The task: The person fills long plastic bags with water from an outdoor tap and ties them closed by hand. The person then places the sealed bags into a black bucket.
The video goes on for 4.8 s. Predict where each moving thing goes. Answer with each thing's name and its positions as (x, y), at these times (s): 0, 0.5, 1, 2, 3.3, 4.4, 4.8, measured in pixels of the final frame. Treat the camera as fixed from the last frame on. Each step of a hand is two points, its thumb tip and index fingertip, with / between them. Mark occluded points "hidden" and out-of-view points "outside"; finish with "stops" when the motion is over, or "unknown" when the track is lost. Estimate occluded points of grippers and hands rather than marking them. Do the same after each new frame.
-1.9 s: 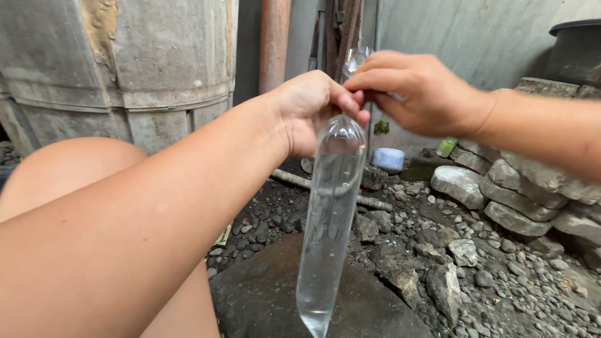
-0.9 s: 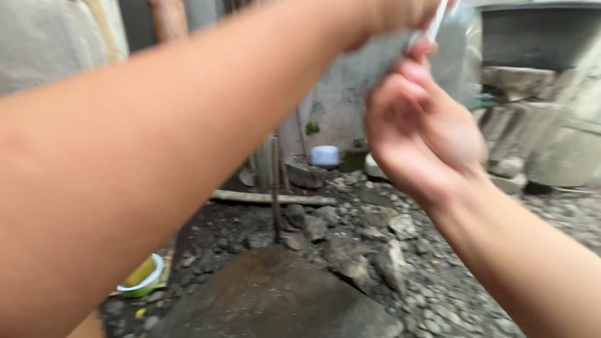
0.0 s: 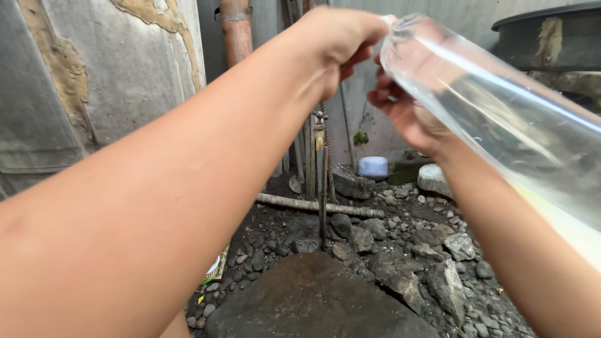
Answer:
water-filled long plastic bag: (507, 127) (305, 164) (270, 221) outside outside outside outside
left hand: (397, 21)/(395, 29) (309, 104)/(306, 94) (246, 93)/(237, 72) outside outside outside outside
right hand: (396, 47)/(392, 51) (319, 87)/(311, 88) (267, 59)/(257, 64) outside outside outside outside

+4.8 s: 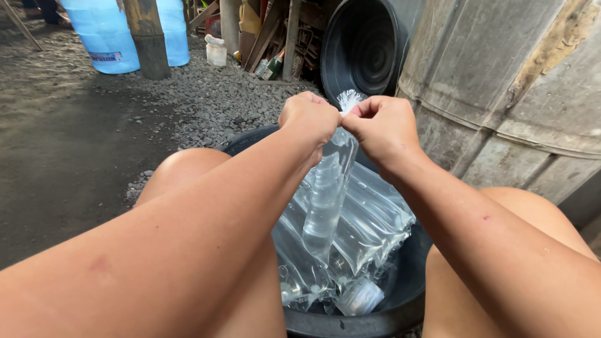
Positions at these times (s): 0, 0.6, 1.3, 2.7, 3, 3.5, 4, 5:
water-filled long plastic bag: (328, 192) (327, 192) (339, 194) (343, 198) (340, 196) (361, 196) (375, 196) (318, 217)
left hand: (335, 118)/(329, 111) (348, 117)/(337, 106) (360, 125)/(359, 102) (343, 119)/(338, 121) (338, 120)/(344, 113) (353, 130)/(356, 125) (368, 128)/(369, 137) (322, 194)/(308, 207)
right hand: (344, 119)/(352, 124) (348, 119)/(353, 124) (366, 126)/(367, 129) (363, 111)/(358, 112) (358, 104)/(349, 113) (359, 103)/(354, 111) (383, 74)/(376, 83) (434, 117)/(429, 108)

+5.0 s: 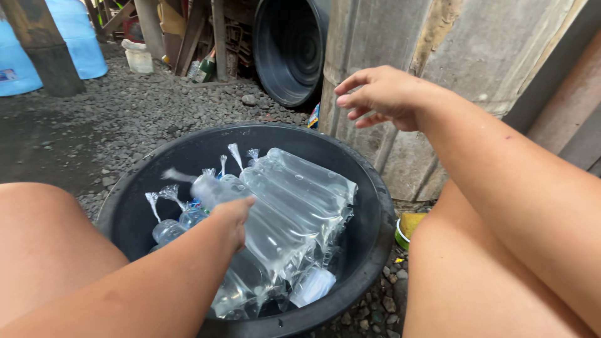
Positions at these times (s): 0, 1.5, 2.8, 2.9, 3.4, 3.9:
water-filled long plastic bag: (244, 221) (229, 237) stops
empty clear plastic bag: hidden (313, 281) (343, 138) (342, 122) (344, 125) (301, 133)
left hand: (257, 195)/(247, 211) (344, 249)/(325, 255) (283, 87)/(291, 115) (291, 104)/(293, 111) (270, 80)/(270, 86) (280, 85)/(275, 95)
right hand: (342, 100)/(338, 93) (357, 143)/(353, 144) (352, 81)/(352, 77) (363, 74)/(363, 71) (354, 89)/(354, 88) (348, 94)/(367, 79)

